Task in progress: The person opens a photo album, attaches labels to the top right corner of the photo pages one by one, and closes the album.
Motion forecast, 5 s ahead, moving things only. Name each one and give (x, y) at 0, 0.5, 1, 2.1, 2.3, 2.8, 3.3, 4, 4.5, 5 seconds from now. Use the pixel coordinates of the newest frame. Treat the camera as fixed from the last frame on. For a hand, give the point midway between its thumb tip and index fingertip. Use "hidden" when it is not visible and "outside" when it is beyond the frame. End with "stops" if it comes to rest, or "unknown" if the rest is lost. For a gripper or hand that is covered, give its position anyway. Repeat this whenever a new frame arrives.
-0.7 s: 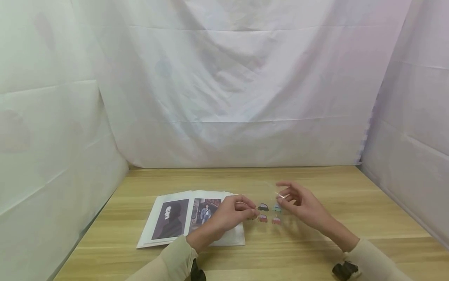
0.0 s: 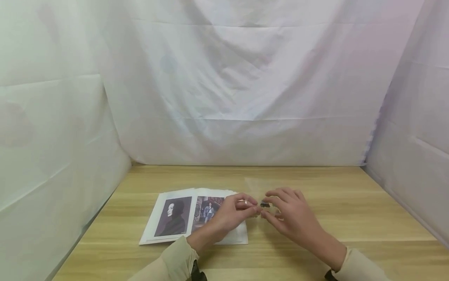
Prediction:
clear plastic sticker sheet: (262, 200) (259, 201) (257, 201) (260, 203) (260, 203) (262, 201) (264, 199) (264, 213) (267, 219) (271, 222)
dark car sticker: (265, 205) (261, 206) hidden (265, 204) (267, 204) (270, 203) (273, 201) stops
left hand: (259, 208) (260, 209) (261, 209) (262, 209) (261, 208) (259, 208) (257, 207) (255, 207) (261, 217) (262, 234)
right hand: (263, 211) (261, 211) (263, 213) (268, 208) (270, 207) (274, 205) (281, 203) stops

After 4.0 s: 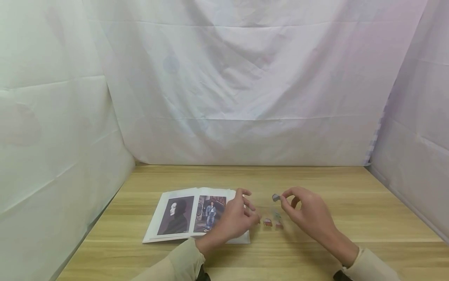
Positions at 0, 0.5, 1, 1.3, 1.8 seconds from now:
clear plastic sticker sheet: (265, 212) (268, 219) stops
left hand: (257, 207) (262, 216) (264, 233) (263, 231) (254, 217)
right hand: (285, 201) (284, 203) (284, 204) (284, 204) (275, 202)

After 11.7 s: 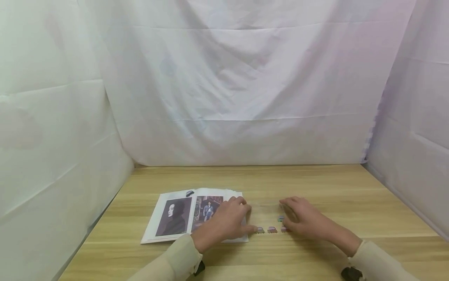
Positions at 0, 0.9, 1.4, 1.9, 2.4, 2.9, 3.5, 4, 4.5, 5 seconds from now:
clear plastic sticker sheet: (268, 219) (267, 217) (268, 209) (266, 202) (267, 203) (266, 203) stops
teal car sticker: (281, 219) (280, 217) (281, 211) (275, 205) (274, 207) (272, 208) hidden hidden hidden hidden
left hand: (254, 224) (252, 211) (258, 208) (266, 206) (267, 208) stops
right hand: (283, 213) (283, 221) (283, 212) (280, 208) (276, 210) (271, 214) (270, 216) (273, 214) (270, 215) (270, 216)

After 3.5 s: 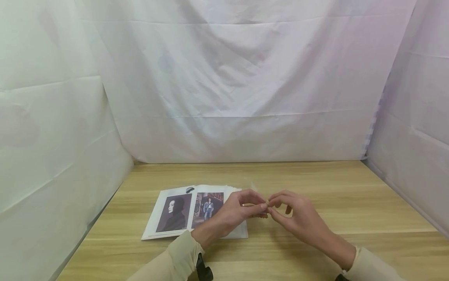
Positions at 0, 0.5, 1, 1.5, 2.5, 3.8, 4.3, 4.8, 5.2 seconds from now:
clear plastic sticker sheet: (264, 201) (265, 202) (265, 202) (264, 202) (265, 199) (267, 200) (267, 201) (269, 209) (271, 215)
teal car sticker: hidden hidden hidden hidden (274, 201) (281, 200) (285, 199) stops
right hand: (270, 212) (273, 210) (270, 211) (270, 212) (279, 206) (289, 205) (294, 204) stops

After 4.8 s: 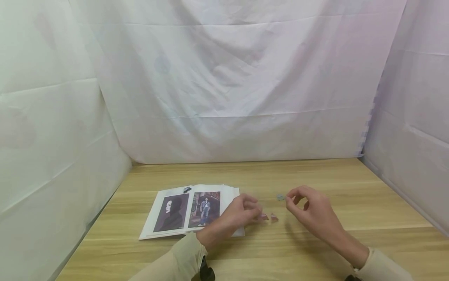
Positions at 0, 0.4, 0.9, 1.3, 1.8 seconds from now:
clear plastic sticker sheet: (265, 208) (267, 213) (268, 216) stops
teal car sticker: (281, 197) (280, 199) (277, 199) (274, 196) (252, 188)
left hand: (261, 209) (261, 212) (260, 220) (262, 214) (248, 212)
right hand: (290, 202) (288, 203) (286, 203) (282, 200) (259, 192)

